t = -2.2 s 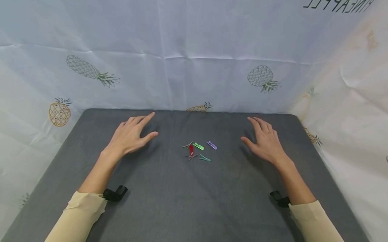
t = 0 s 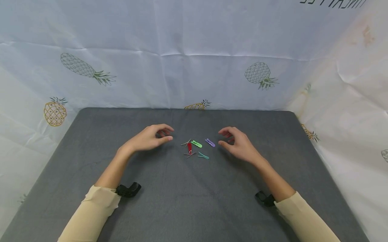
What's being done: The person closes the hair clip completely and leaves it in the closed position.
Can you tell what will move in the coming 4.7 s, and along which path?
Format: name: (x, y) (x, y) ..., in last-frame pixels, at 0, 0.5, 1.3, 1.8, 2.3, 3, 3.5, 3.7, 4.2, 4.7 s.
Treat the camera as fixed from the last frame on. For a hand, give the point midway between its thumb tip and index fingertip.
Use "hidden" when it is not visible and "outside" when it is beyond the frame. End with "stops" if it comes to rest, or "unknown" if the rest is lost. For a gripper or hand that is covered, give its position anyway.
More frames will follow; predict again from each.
left hand: (171, 136) (178, 138) (187, 139) (192, 139) (198, 140) (203, 141) (205, 141) stops
right hand: (220, 139) (216, 141) (214, 142) (214, 142) (214, 143) (213, 145) stops

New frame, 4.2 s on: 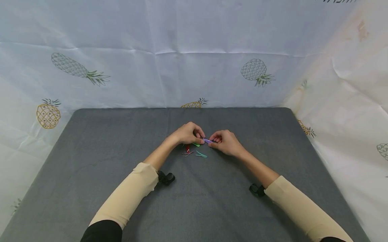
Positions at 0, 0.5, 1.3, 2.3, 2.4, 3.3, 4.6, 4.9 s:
purple hair clip: (207, 141) (207, 141) (206, 141) (206, 134) (206, 132) (206, 129) stops
left hand: (204, 141) (204, 142) (203, 142) (203, 135) (203, 134) (203, 131) (199, 129) (199, 131)
right hand: (210, 144) (210, 145) (210, 144) (209, 134) (209, 132) stops

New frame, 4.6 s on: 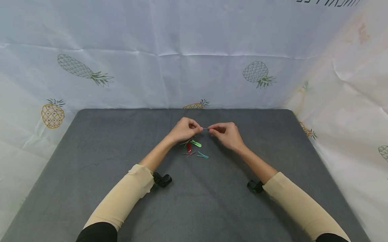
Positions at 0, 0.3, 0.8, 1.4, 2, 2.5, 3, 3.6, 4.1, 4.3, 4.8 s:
purple hair clip: (206, 128) (206, 130) (207, 131) (207, 132) (206, 133) (206, 135) stops
left hand: (201, 130) (200, 131) (201, 133) (200, 133) (201, 134) (200, 137) stops

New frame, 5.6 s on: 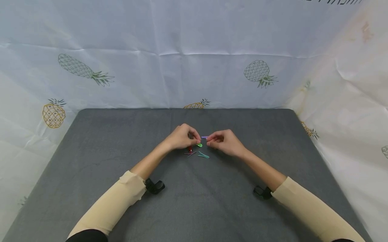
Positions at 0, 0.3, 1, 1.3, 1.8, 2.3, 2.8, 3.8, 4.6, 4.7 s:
turquoise hair clip: (204, 155) (204, 155) (204, 155) (204, 155) (203, 155) (203, 154) (204, 153) (204, 137) stops
left hand: (200, 143) (200, 147) (199, 152) (199, 154) (199, 154) (199, 155) (199, 153) (200, 137) stops
right hand: (208, 144) (208, 147) (207, 155) (208, 157) (208, 158) (207, 158) (208, 156) (207, 137) stops

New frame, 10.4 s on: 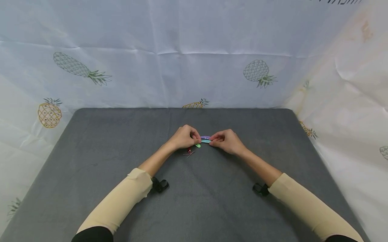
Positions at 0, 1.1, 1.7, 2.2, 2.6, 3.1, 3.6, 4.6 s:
left hand: (200, 143) (200, 143) (197, 140) (194, 140) (192, 141) (191, 143) stops
right hand: (210, 143) (210, 143) (206, 143) (203, 145) (199, 147) stops

